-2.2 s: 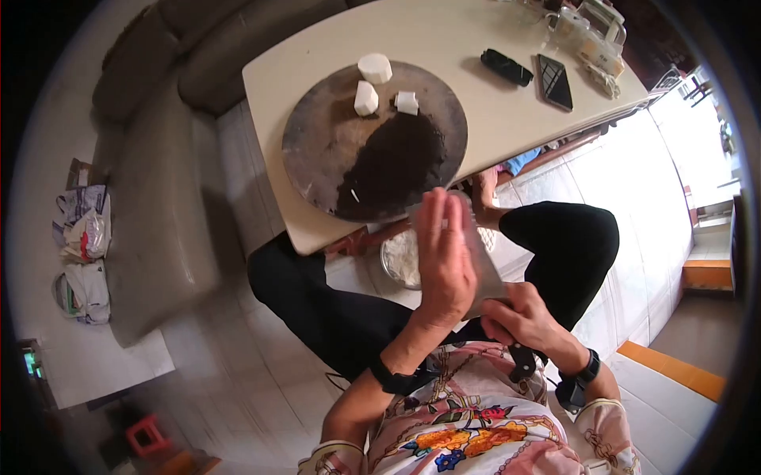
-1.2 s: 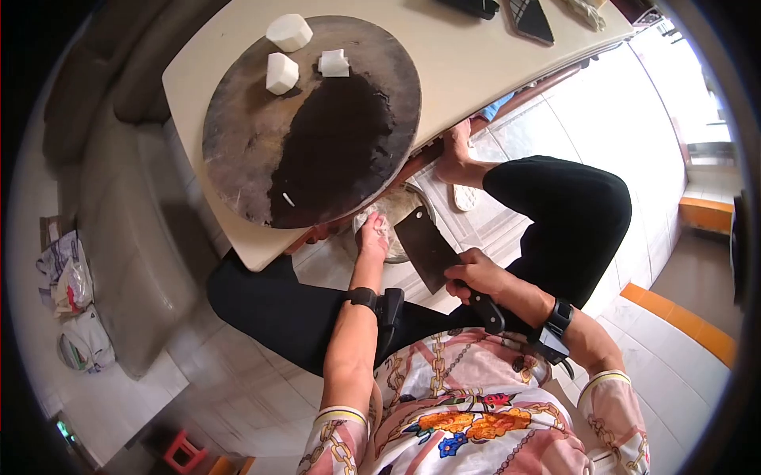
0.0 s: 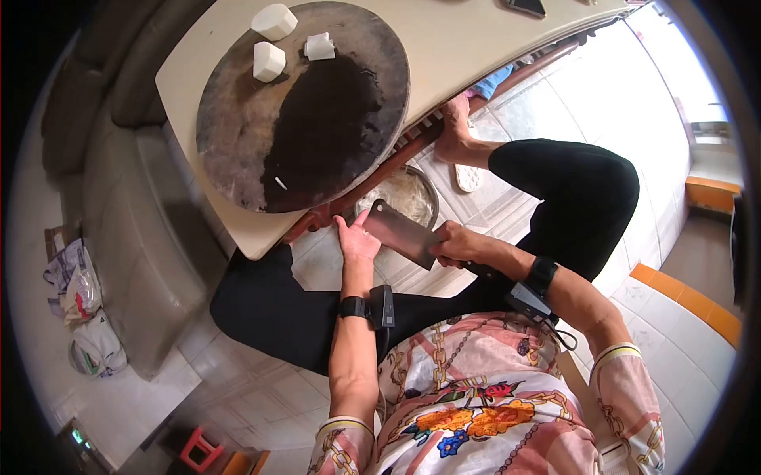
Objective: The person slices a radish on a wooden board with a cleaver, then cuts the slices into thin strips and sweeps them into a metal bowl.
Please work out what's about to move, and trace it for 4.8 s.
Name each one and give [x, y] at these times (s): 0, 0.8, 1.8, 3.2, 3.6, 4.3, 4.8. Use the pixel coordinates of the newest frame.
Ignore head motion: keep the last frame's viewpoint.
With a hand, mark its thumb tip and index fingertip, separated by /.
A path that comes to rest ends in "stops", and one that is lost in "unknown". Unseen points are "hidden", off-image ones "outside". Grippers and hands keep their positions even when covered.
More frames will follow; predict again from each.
steel cleaver with black handle: [413, 240] [418, 228] [421, 230] [450, 200] [456, 193] stops
single thin radish strip: [281, 183] [281, 183] [281, 183] hidden hidden hidden [305, 211]
right hand: [430, 249]/[439, 258] [431, 241]/[441, 250] [431, 243]/[437, 249] [454, 211]/[455, 223] [459, 204]/[458, 215] stops

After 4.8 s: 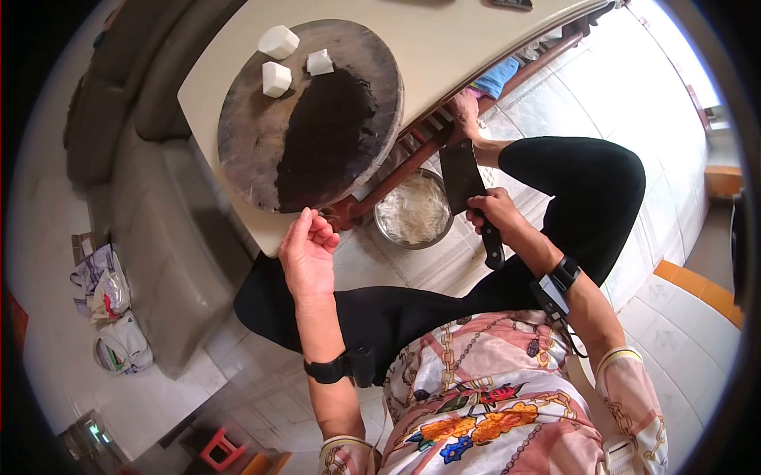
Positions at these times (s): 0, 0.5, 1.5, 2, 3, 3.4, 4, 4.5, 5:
steel cleaver with black handle: [465, 186] [468, 187] [496, 210] [514, 67] [450, 88] [432, 90] [437, 91] [446, 89] [451, 89]
square white radish slice: [319, 62] [319, 62] [319, 62] [319, 62] [319, 62] [319, 62] [339, 143] [325, 140] [329, 141]
left hand: [301, 210]/[310, 212] [398, 228]/[395, 229] [309, 76]/[297, 47] [322, 69]/[324, 65] [320, 179]/[313, 160] [324, 171]/[323, 154] [338, 149]/[334, 131] [318, 137]/[317, 131] [321, 129]/[316, 117]
right hand: [469, 199]/[468, 209] [470, 200]/[471, 208] [518, 247]/[526, 266] [550, 117]/[537, 134] [503, 138]/[481, 151] [492, 143]/[457, 146] [496, 145]/[460, 147] [503, 143]/[470, 148] [508, 142]/[481, 153]

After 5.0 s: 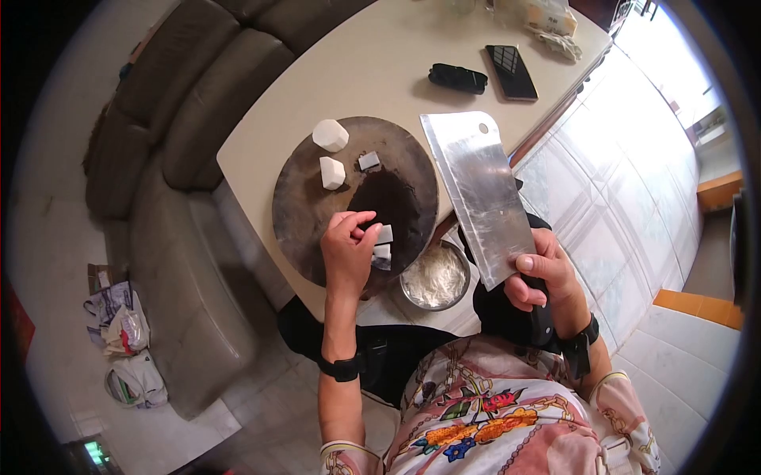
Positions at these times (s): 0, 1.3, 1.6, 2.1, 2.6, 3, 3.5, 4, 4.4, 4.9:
steel cleaver with black handle: [487, 218] [502, 210] [496, 212] [445, 194] [380, 222] [374, 224] [366, 229] [368, 230] [359, 229] [361, 232]
square white radish slice: [369, 160] [379, 213] [380, 217] stops
left hand: [377, 225]/[372, 214] [368, 219]/[379, 204] [369, 223]/[382, 208] [390, 240]/[383, 213] [411, 250]/[387, 224] stops
right hand: [522, 258]/[504, 263] [537, 254]/[510, 249] [531, 250]/[515, 255] [493, 229]/[486, 219] [436, 226]/[424, 213] [430, 224]/[409, 204] [424, 229]/[410, 207] [426, 230]/[408, 210] [415, 233]/[402, 213] [416, 235]/[403, 215]

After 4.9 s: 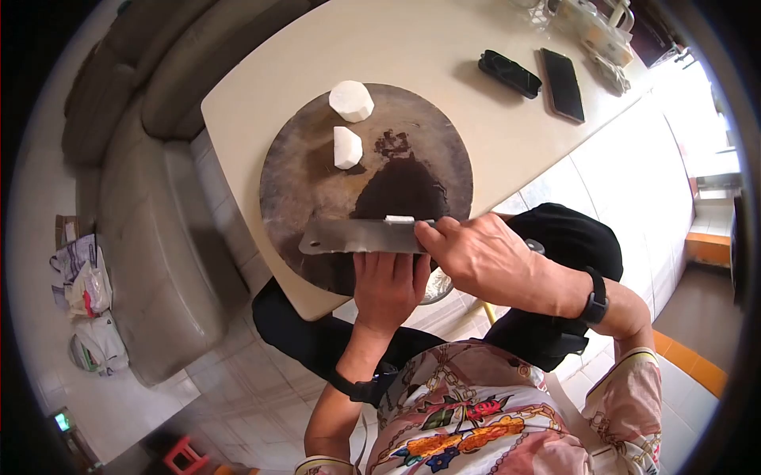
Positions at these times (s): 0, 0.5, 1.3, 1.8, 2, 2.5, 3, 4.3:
steel cleaver with black handle: [380, 235] [384, 238] [385, 239] [389, 232] [385, 233] [391, 232] [396, 251] [383, 252]
left hand: [423, 260]/[409, 233] [421, 258]/[408, 234] [420, 256]/[409, 240] [419, 256]/[409, 234] [418, 255]/[410, 233] [413, 256]/[408, 244] stops
right hand: [447, 252]/[436, 224] [451, 253]/[443, 230] [453, 253]/[446, 236] [465, 242]/[456, 231] [460, 240]/[444, 228] [471, 251]/[464, 240] [463, 265]/[460, 248] [451, 268]/[440, 247]

